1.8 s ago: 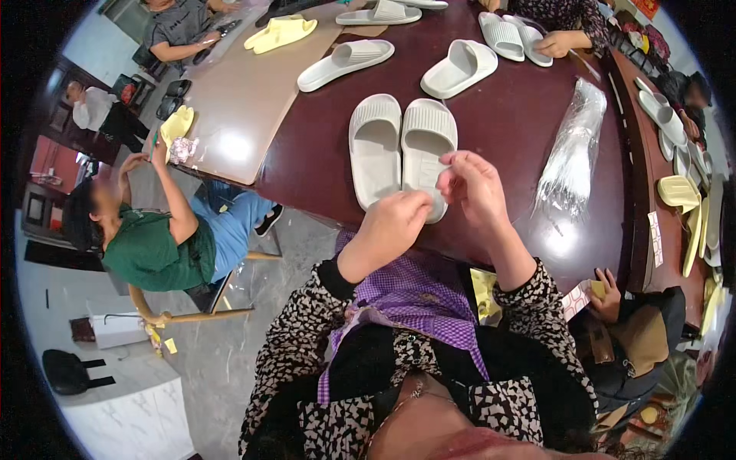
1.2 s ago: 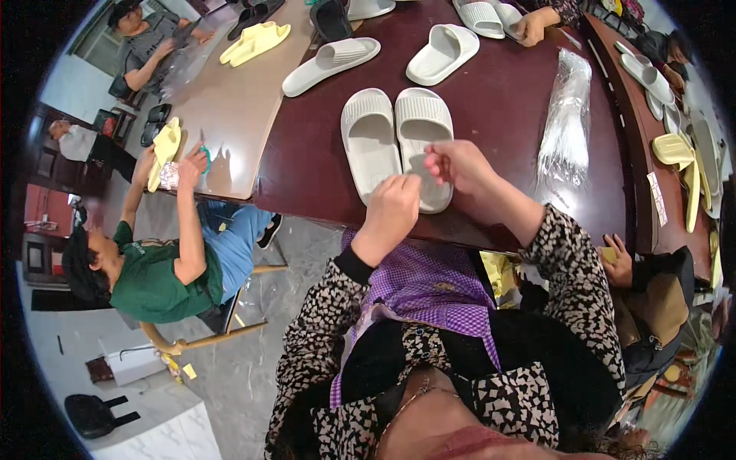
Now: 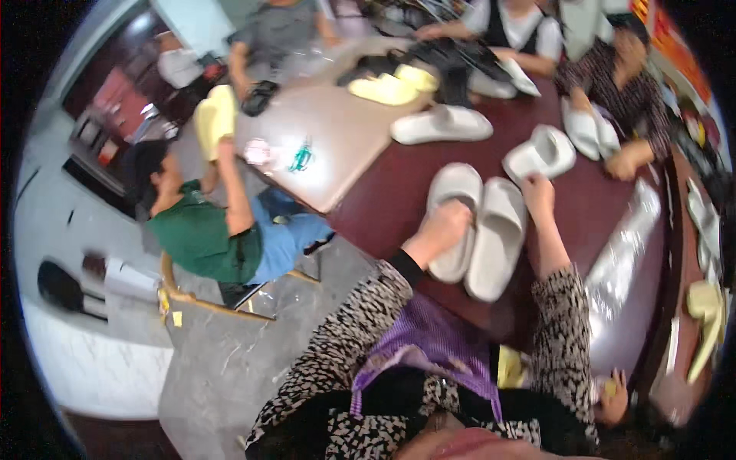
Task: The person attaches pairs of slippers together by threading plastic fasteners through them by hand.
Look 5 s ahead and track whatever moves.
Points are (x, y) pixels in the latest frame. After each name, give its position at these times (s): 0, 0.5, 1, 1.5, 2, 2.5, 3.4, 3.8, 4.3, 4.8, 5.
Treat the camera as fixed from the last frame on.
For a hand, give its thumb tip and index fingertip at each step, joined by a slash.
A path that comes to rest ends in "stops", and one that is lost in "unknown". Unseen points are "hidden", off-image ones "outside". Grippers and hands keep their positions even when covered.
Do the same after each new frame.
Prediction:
light gray slipper: (453, 219) (453, 219) (453, 219) (453, 219) (440, 237) (443, 241) (449, 252) stops
thin plastic fastener: (519, 178) (513, 157) (520, 151) (473, 162) (460, 169) (447, 181) (486, 175) (487, 179) (479, 167) (474, 181) (473, 182)
left hand: (464, 217)/(467, 217) (477, 235)/(479, 239) (468, 231)/(467, 228) (461, 221)/(465, 217) (460, 214)/(467, 203) (459, 229)/(471, 209) (480, 182)/(483, 174) (482, 190)/(485, 190) (467, 173)/(471, 174) (467, 180)/(469, 180) (467, 180)/(470, 180)
right hand: (525, 179)/(527, 176) (515, 161)/(513, 165) (521, 156)/(519, 160) (479, 165)/(480, 168) (468, 175)/(466, 178) (453, 184)/(454, 186) (493, 176)/(491, 176) (493, 179)/(492, 180) (489, 173)/(489, 169) (484, 186)/(483, 181) (483, 186)/(483, 182)

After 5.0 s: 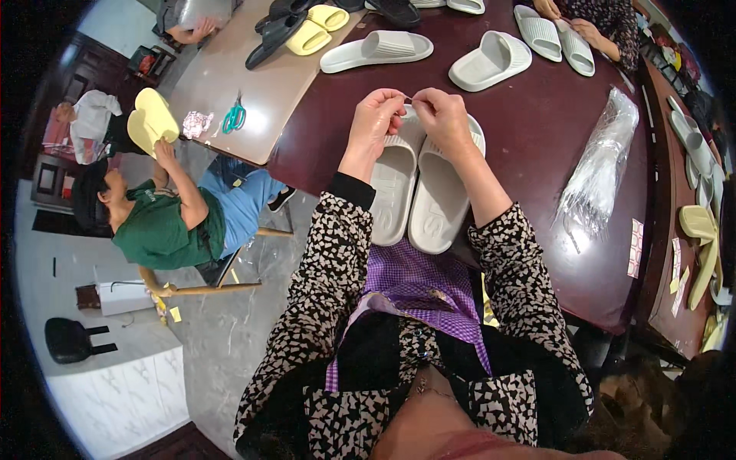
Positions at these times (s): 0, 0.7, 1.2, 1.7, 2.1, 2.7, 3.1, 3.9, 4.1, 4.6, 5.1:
light gray slipper: (393, 178) (393, 178) (393, 178) (393, 178) (393, 178) (393, 178) (393, 189) (418, 201) (439, 208) (496, 214) (695, 187)
light gray slipper: (442, 187) (442, 187) (442, 187) (442, 187) (442, 187) (442, 187) (438, 180) (452, 157) (476, 160) (551, 154) hidden
thin plastic fastener: (408, 99) (421, 103) (416, 102) (415, 100) (409, 102) (411, 94) hidden hidden hidden (456, 107) hidden
left hand: (401, 99)/(404, 98) (412, 101)/(417, 103) (413, 103)/(415, 107) (407, 100)/(409, 102) (395, 99)/(397, 102) (379, 101)/(381, 101) (371, 156)/(369, 151) (355, 170)/(355, 162) (361, 166)/(363, 159) (354, 167)/(356, 161) (363, 166)/(365, 161)
right hand: (420, 102)/(419, 97) (428, 103)/(426, 102) (424, 101)/(423, 100) (422, 97)/(422, 95) (427, 99)/(427, 97) (442, 175)/(436, 170) (445, 169)/(448, 156) (444, 168)/(454, 165) (458, 178)/(464, 171) (529, 186)/(534, 166) unknown

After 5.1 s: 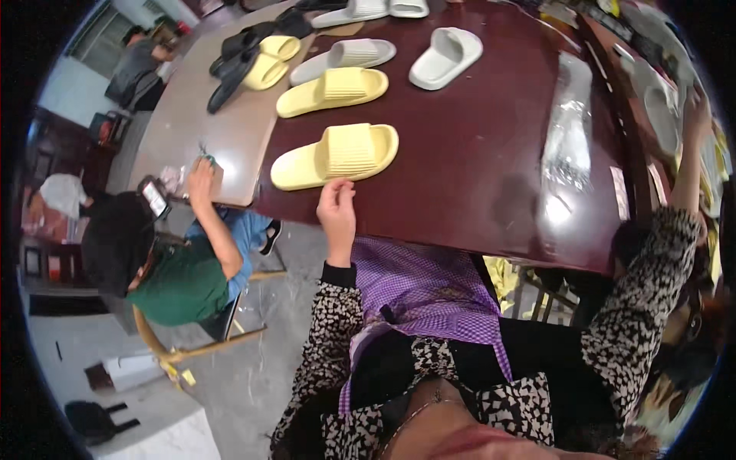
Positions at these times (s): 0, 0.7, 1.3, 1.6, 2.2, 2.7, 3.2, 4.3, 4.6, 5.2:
yellow slipper: (332, 91) (332, 100) (358, 141) (358, 140) (349, 152) stops
yellow slipper: (335, 156) (335, 156) (412, 155) (410, 144) (399, 140) stops
thin plastic fastener: hidden hidden hidden hidden (504, 200) (509, 210) (502, 212) (451, 241) (417, 237) (408, 158)
left hand: (347, 186)/(348, 180) (330, 126)/(316, 107) (393, 140)/(384, 144) (384, 145)/(383, 149) (342, 186)/(335, 170) (350, 209)/(347, 195) (373, 213)/(371, 201) (427, 251)/(426, 244) (398, 248)/(394, 243) (398, 197)/(392, 197)
right hand: (681, 86)/(683, 78) (553, 154)/(550, 144) (541, 130)/(538, 120) (563, 133)/(562, 119) (546, 192)/(546, 181) (531, 190)/(526, 182) (532, 197)/(528, 193) (517, 174)/(515, 175) (436, 189)/(435, 191) (417, 144)/(417, 147)

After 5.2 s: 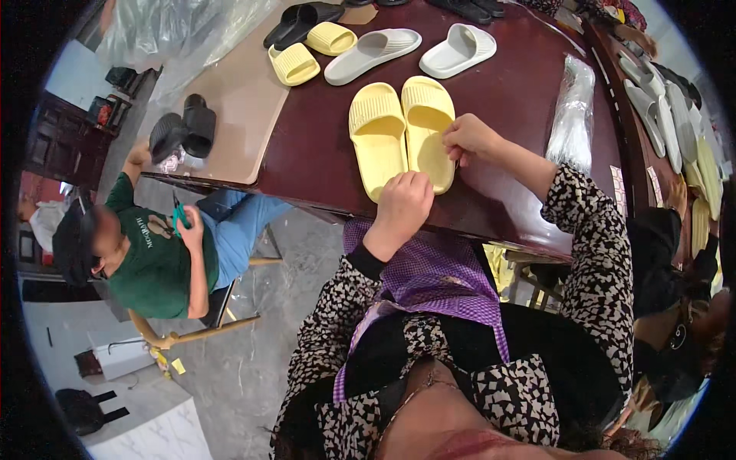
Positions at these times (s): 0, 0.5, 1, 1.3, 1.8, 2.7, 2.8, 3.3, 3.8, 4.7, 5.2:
yellow slipper: (378, 140) (378, 140) (378, 140) (378, 140) (417, 161) stops
thin plastic fastener: (438, 152) (457, 85) (451, 79) (405, 73) (379, 104) (443, 89) (447, 83) (456, 88) (443, 82) stops
left hand: (429, 186)/(424, 185) (413, 144)/(408, 146) (416, 141)/(414, 140) (424, 147)/(423, 144) (436, 149)/(435, 143) (431, 152)/(429, 141) (427, 133)/(423, 122) (449, 105)/(449, 108) (417, 92)/(420, 94) stops
right hand: (443, 140)/(442, 143) (458, 98)/(457, 103) (453, 77)/(457, 76) (410, 77)/(406, 76) (384, 101)/(384, 100) (449, 77)/(447, 80) (449, 80)/(448, 83) (457, 94)/(454, 94) (441, 93)/(439, 93) (436, 100)/(436, 100) (436, 100)/(436, 100)

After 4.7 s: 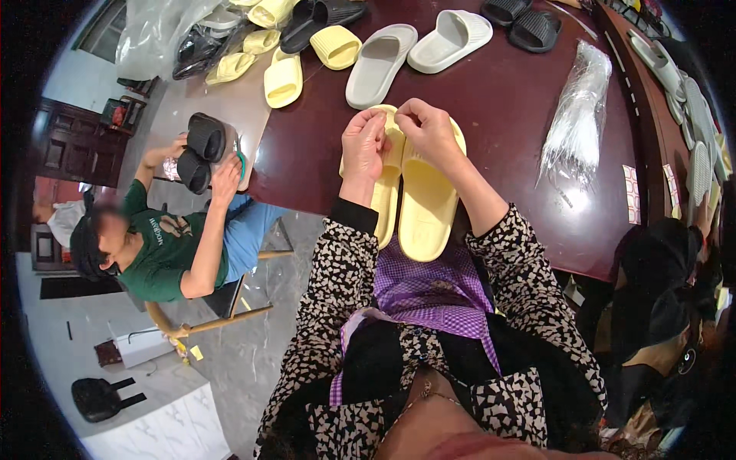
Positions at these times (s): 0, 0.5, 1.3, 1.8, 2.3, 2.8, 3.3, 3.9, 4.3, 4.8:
thin plastic fastener: (391, 115) (392, 113) (390, 115) (386, 110) (405, 123) stops
left hand: (381, 114)/(380, 114) (380, 114)/(381, 115) (379, 116)/(379, 116) (378, 114)/(376, 110) (398, 120)/(400, 122) (402, 121)/(401, 124) (399, 119)/(400, 119) (326, 154)/(325, 144) (340, 171)/(342, 165) (337, 173)/(340, 167)
right hand: (400, 118)/(401, 117) (400, 119)/(402, 118) (399, 121)/(401, 120) (396, 113)/(398, 111) (415, 118)/(414, 119) (414, 117)/(413, 119) (412, 115)/(411, 116) (442, 163)/(438, 154) (601, 459)/(555, 453) outside

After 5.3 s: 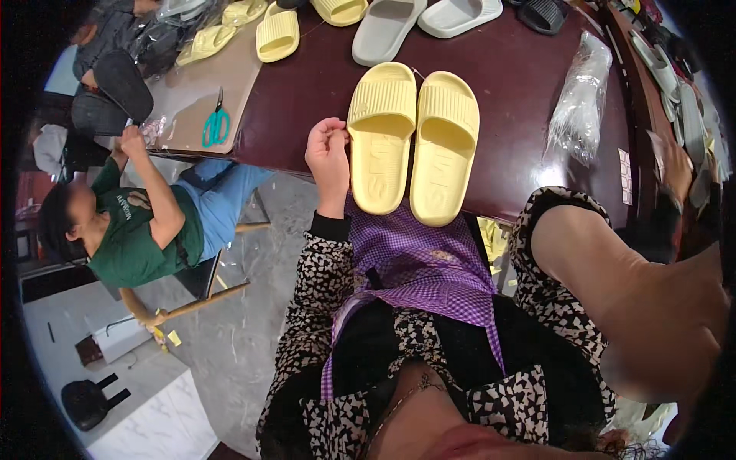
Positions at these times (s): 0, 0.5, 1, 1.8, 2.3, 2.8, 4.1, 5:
yellow slipper: (382, 138) (382, 138) (382, 138) (458, 146) hidden hidden hidden hidden
yellow slipper: (444, 148) (444, 148) (444, 148) (502, 114) hidden hidden hidden hidden
thin plastic fastener: (419, 75) (419, 75) (419, 75) (449, 56) hidden hidden hidden hidden
thin plastic fastener: hidden hidden hidden hidden hidden (545, 148) (357, 125) (422, 110)
left hand: (338, 129)/(341, 123) (336, 131)/(338, 125) (336, 131)/(339, 124) (332, 132)/(334, 123) (329, 131)/(331, 121) (330, 131)/(331, 123) (372, 167)/(383, 161) (425, 161)/(436, 162)

